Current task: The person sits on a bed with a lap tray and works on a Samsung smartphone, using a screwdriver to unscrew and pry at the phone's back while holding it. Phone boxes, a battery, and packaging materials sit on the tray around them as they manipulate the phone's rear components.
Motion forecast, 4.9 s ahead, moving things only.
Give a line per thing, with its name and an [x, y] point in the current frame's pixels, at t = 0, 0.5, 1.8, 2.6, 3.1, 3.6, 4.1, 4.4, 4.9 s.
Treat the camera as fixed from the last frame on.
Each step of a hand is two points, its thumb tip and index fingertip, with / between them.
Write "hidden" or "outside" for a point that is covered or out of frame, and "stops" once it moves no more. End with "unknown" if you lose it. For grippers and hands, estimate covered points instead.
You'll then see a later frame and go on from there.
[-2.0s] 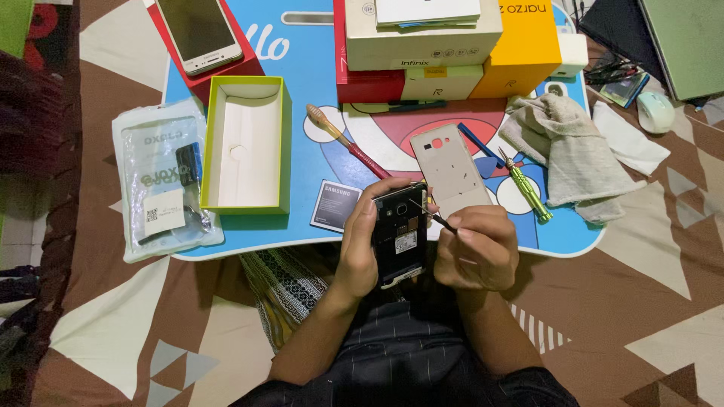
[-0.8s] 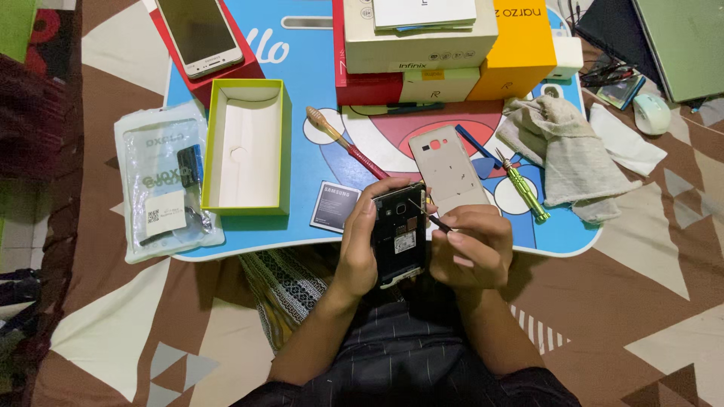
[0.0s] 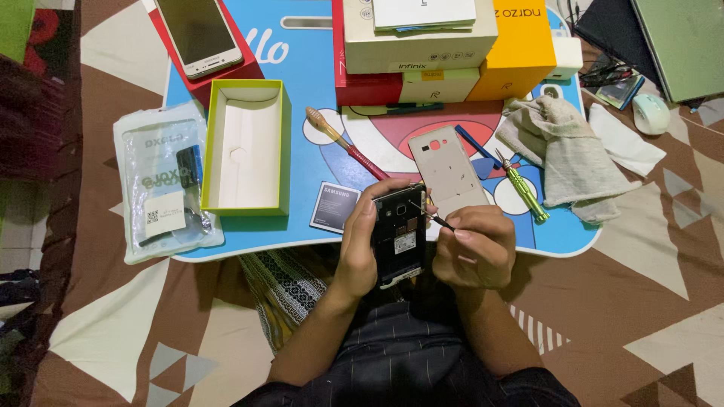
right hand: [440, 222]/[461, 229] [439, 222]/[460, 228] [445, 222]/[483, 223] [437, 223]/[464, 229] [441, 224]/[468, 233] [440, 226]/[460, 233] [441, 225]/[456, 234] [444, 224]/[470, 233] [443, 217]/[464, 222]

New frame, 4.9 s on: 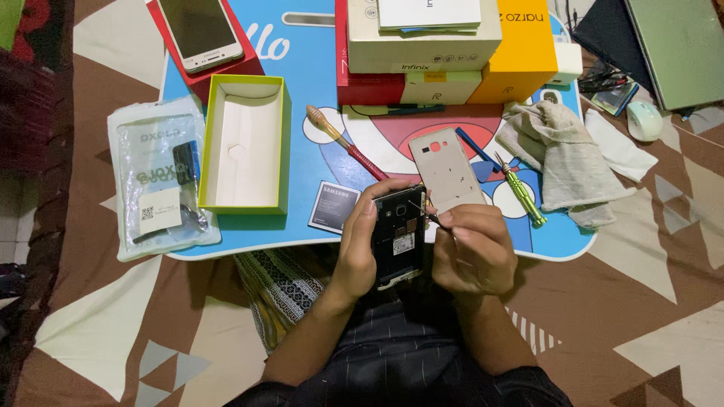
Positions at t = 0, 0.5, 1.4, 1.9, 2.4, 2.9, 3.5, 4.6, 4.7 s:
small black screwdriver: [437, 220] [435, 218] [431, 219] [431, 219] [472, 226] hidden hidden hidden hidden
right hand: [440, 219]/[460, 224] [439, 215]/[456, 225] [435, 223]/[448, 227] [437, 220]/[449, 222] [485, 227]/[496, 220] [413, 211]/[419, 197] stops

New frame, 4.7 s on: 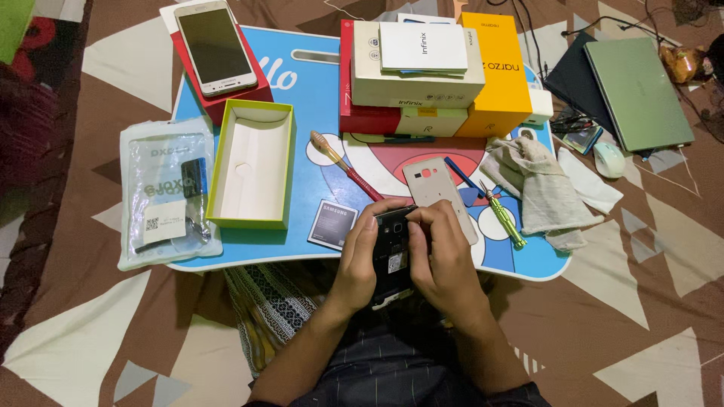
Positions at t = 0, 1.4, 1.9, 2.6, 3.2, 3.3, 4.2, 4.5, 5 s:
black Samsung phone with back cover off: [393, 257] [392, 259] [396, 255] [399, 256] [399, 247] [399, 243] [402, 250] stops
small black screwdriver: hidden hidden hidden [500, 218] [465, 245] [462, 239] [448, 240] stops
right hand: [412, 225]/[412, 217] [412, 224]/[417, 218] [488, 220]/[478, 192] [489, 221]/[497, 197] [447, 245]/[461, 234] [445, 238]/[462, 228] [431, 233]/[449, 229] stops

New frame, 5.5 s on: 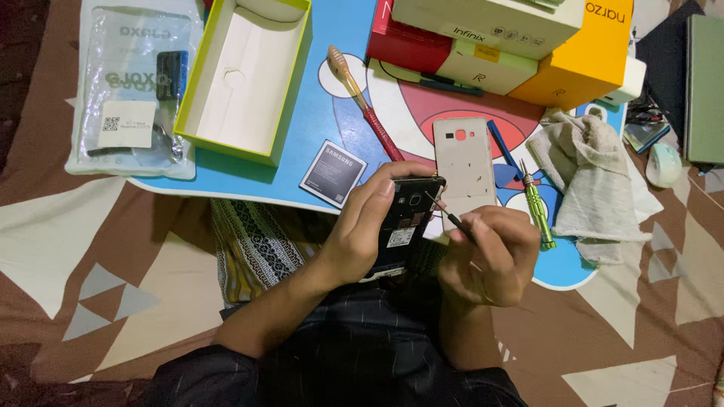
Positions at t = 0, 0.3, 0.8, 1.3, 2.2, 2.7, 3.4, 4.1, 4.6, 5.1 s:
right hand: [456, 218]/[473, 217] [451, 228]/[486, 243] [457, 224]/[492, 238] [458, 229]/[486, 241] [453, 231]/[478, 243] [452, 237]/[480, 245] [475, 221]/[506, 228] [454, 227]/[490, 236] [454, 236]/[489, 243] [456, 232]/[490, 243]

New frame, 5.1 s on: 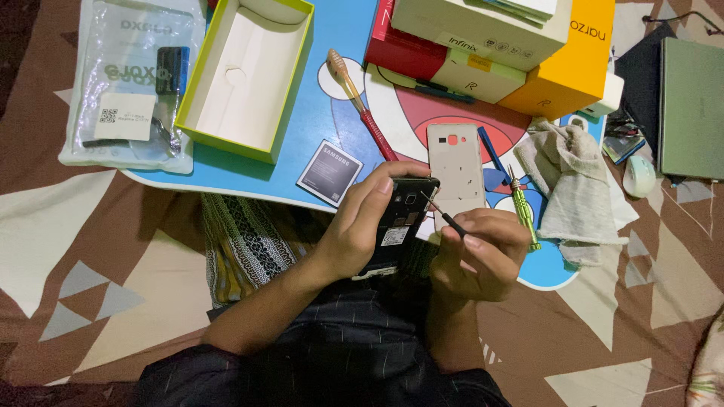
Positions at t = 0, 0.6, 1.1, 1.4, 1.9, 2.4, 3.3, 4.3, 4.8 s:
small black screwdriver: [451, 223] [456, 224] [455, 224] [447, 221] [461, 228] [448, 214] [441, 211] stops
right hand: [443, 227]/[475, 238] [454, 222]/[493, 232] [452, 223]/[484, 231] [440, 225]/[469, 235] [452, 222]/[495, 230] [455, 226]/[479, 229] [458, 230]/[477, 228] [459, 226]/[479, 226] [457, 234]/[472, 229]

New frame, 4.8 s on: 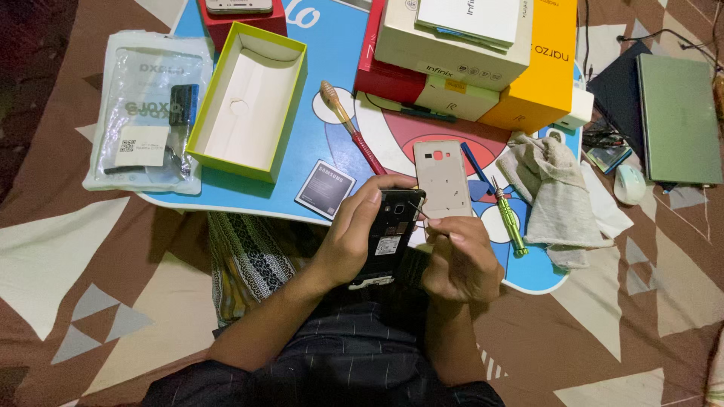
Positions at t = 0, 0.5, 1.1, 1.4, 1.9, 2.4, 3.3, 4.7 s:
black Samsung phone with back cover off: [386, 237] [386, 237] [386, 237] [384, 239] [376, 246] [373, 250] [370, 246] [380, 252]
small black screwdriver: [427, 219] [435, 222] [434, 227] [433, 226] [519, 244] [526, 267] [497, 230] [497, 230]
green metallic screwdriver: [510, 219] [510, 219] [510, 219] [510, 219] [510, 219] [510, 219] [532, 237] [451, 270]
left hand: [374, 193]/[411, 187] [375, 191]/[412, 187] [375, 192]/[412, 188] [374, 192]/[412, 188] [365, 202]/[403, 197] [363, 203]/[402, 196] [360, 199]/[397, 195] [367, 204]/[399, 199]
right hand: [442, 239]/[454, 233] [452, 229]/[454, 227] [429, 232]/[453, 238] [434, 232]/[456, 240] [510, 234]/[528, 242] [514, 250]/[529, 240] [522, 229]/[534, 228] [438, 262]/[448, 253]

